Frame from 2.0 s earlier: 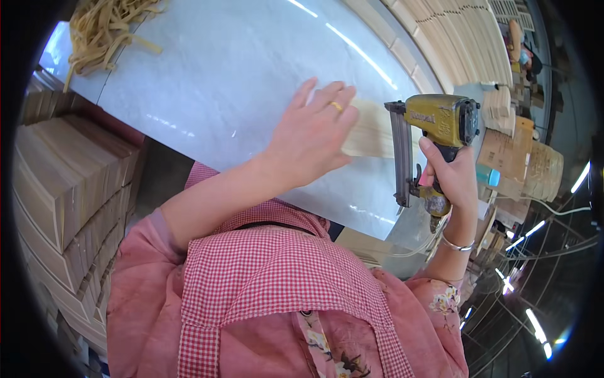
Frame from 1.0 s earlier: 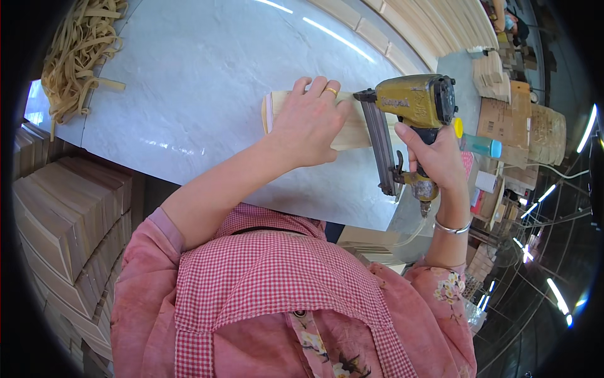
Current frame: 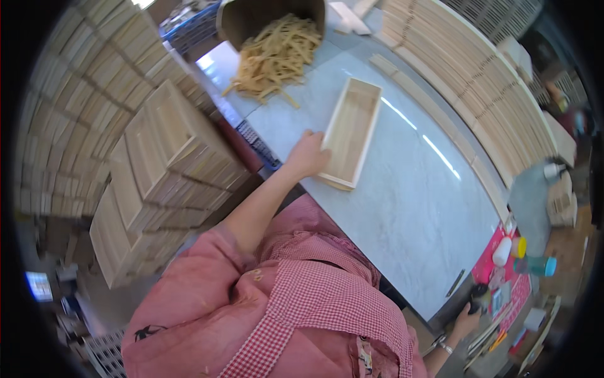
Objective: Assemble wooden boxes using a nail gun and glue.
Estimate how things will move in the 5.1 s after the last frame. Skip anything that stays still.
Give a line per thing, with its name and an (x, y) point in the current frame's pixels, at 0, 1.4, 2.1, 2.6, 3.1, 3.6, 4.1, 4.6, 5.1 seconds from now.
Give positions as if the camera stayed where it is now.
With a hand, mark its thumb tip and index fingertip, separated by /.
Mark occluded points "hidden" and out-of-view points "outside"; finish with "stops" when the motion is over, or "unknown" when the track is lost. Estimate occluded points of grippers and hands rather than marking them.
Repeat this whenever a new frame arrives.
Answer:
assembled wooden box: (350, 132) (111, 243) (110, 233) stops
folding wooden strip box frame: (444, 121) (444, 121) (442, 122) (449, 163) (433, 161) (400, 180) stops
left hand: (326, 151)/(322, 142) (126, 217)/(126, 212) (287, 120)/(296, 93) (375, 83)/(384, 80) (329, 140)/(341, 133) (347, 161)/(355, 145) (368, 158)/(372, 141) (371, 165)/(374, 138) (350, 185)/(373, 141)
right hand: (470, 305)/(480, 307) (451, 225)/(456, 215) (490, 201)/(493, 191) (494, 257)/(497, 254) (462, 216)/(466, 202) (421, 213)/(425, 203) (397, 203)/(408, 202) (398, 202)/(409, 201) (379, 200)/(381, 184)

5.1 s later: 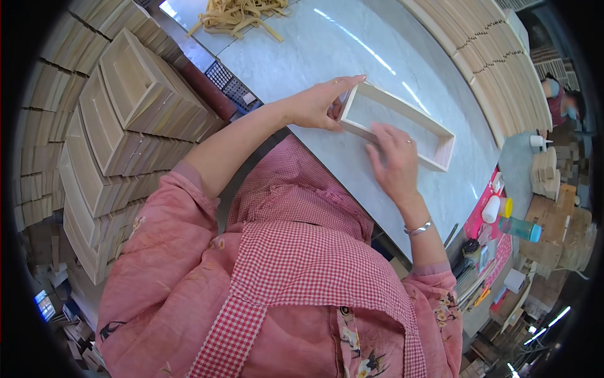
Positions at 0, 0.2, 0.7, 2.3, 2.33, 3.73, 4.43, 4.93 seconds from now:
folding wooden strip box frame: (396, 126) (401, 128) (397, 130) (388, 135) (387, 135) (395, 140) (387, 138) (390, 141)
tan rubber band: hidden hidden hidden (377, 87) (376, 90) (349, 115) hidden hidden
left hand: (338, 129)/(363, 79) (343, 128)/(366, 80) (336, 142)/(364, 109) (333, 140)/(354, 78) (333, 140)/(354, 78) (334, 130)/(352, 88) (323, 136)/(346, 87) (328, 120)/(330, 110)
right hand: (372, 145)/(376, 127) (355, 140)/(348, 119) (308, 59)/(308, 45) (396, 69)/(402, 74) (395, 68)/(402, 73) (319, 150)/(325, 147) (442, 182)/(450, 163) (439, 179)/(441, 165)

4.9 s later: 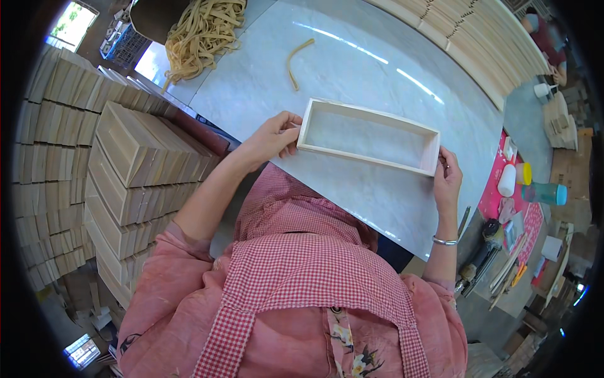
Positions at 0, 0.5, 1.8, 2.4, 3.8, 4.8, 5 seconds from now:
folding wooden strip box frame: (369, 137) (369, 139) (380, 170) (380, 172) (392, 135) (387, 139) (387, 139)
white glue bottle with red nozzle: (508, 180) (508, 180) (508, 180) (508, 180) (515, 164) (387, 138) (390, 131)
left hand: (296, 136)/(299, 125) (298, 139)/(299, 139) (299, 133)/(305, 119) (315, 99)/(314, 89) (373, 164)/(388, 150) (373, 197)/(379, 175) (374, 198)/(379, 176)
right hand: (436, 163)/(435, 147) (436, 164)/(435, 149) (454, 192)/(440, 186) (455, 190)/(442, 186) (519, 171)/(528, 173) (384, 144)/(408, 120) (387, 135)/(411, 113)

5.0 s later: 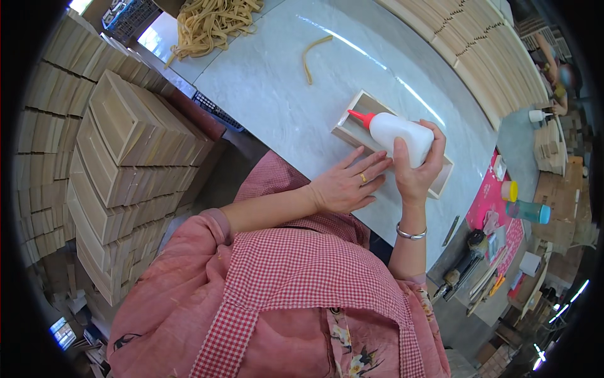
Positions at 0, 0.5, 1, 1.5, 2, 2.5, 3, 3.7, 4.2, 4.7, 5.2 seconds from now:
white glue bottle with red nozzle: (399, 136) (395, 138) (406, 119) (429, 135) (459, 169) (475, 194) (466, 220) (389, 151) (428, 189) (458, 226) (468, 208)
right hand: (397, 139)/(422, 122) (395, 142)/(418, 123) (405, 121)/(429, 107) (431, 135)/(452, 127) (464, 170)/(480, 167) (478, 195)/(492, 195) (470, 221)/(485, 219) (395, 156)/(415, 146) (433, 191)/(450, 184) (463, 228)/(475, 225) (474, 210)/(483, 210)

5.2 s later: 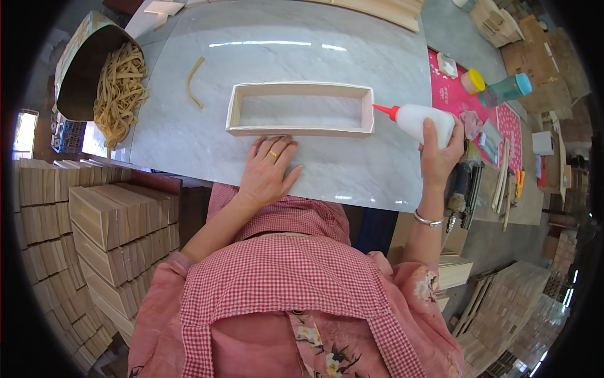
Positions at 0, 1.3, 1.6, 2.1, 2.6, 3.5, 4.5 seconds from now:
folding wooden strip box frame: (300, 109) (300, 109) (300, 109) (300, 109) (300, 109) (291, 117) (302, 118)
white glue bottle with red nozzle: (423, 124) (454, 99) stops
flat wooden panel: hidden (450, 277) (459, 278) (347, 93) (288, 102) (286, 104) (300, 106)
left hand: (299, 167)/(294, 144) (284, 165)/(285, 145) (285, 165)/(287, 144) (246, 157)/(239, 146) (239, 134)/(233, 125) (232, 132)/(230, 131) (228, 133)/(226, 132)
right hand: (429, 122)/(441, 116) (442, 265)/(440, 283) (450, 267)/(448, 284) (396, 149)/(404, 88) (349, 123)/(326, 72) (341, 127)/(322, 83) (379, 138)/(379, 136)

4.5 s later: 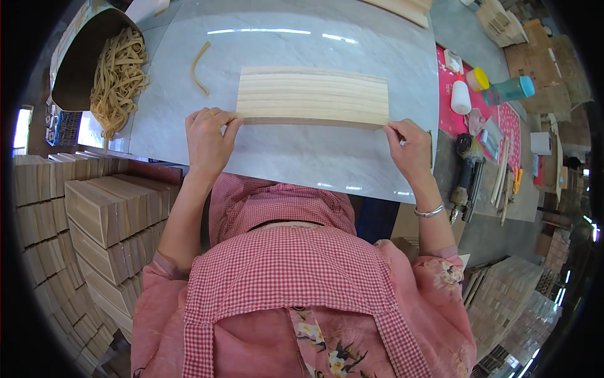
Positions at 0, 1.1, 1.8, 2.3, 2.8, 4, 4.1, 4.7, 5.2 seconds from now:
yellow pneumatic nail gun: (467, 170) (470, 160) (437, 148) (432, 146) (436, 142) (416, 128) (414, 124) (348, 135) (345, 127)
folding wooden strip box frame: (312, 107) (314, 106) (315, 106) (313, 105) (315, 107) (335, 103) (332, 101) (326, 97) (323, 96)
flat wooden panel: (312, 94) (312, 92) (313, 94) (313, 94) (313, 94) (335, 92) (334, 91) (326, 88) (323, 85)
left hand: (236, 121)/(234, 120) (357, 119)/(355, 91) (358, 117)/(352, 98) (360, 117)/(358, 90) (335, 115)/(334, 81) (292, 121)/(286, 96) (290, 127)/(282, 101) (292, 126)/(284, 98) (292, 126)/(285, 93)
right hand: (389, 130)/(389, 128) (464, 166)/(473, 167) (431, 150)/(440, 148) (422, 151)/(433, 148) (427, 148)/(441, 144) (407, 136)/(419, 134) (404, 135)/(416, 132) (344, 151)/(356, 133) (344, 147)/(357, 129)

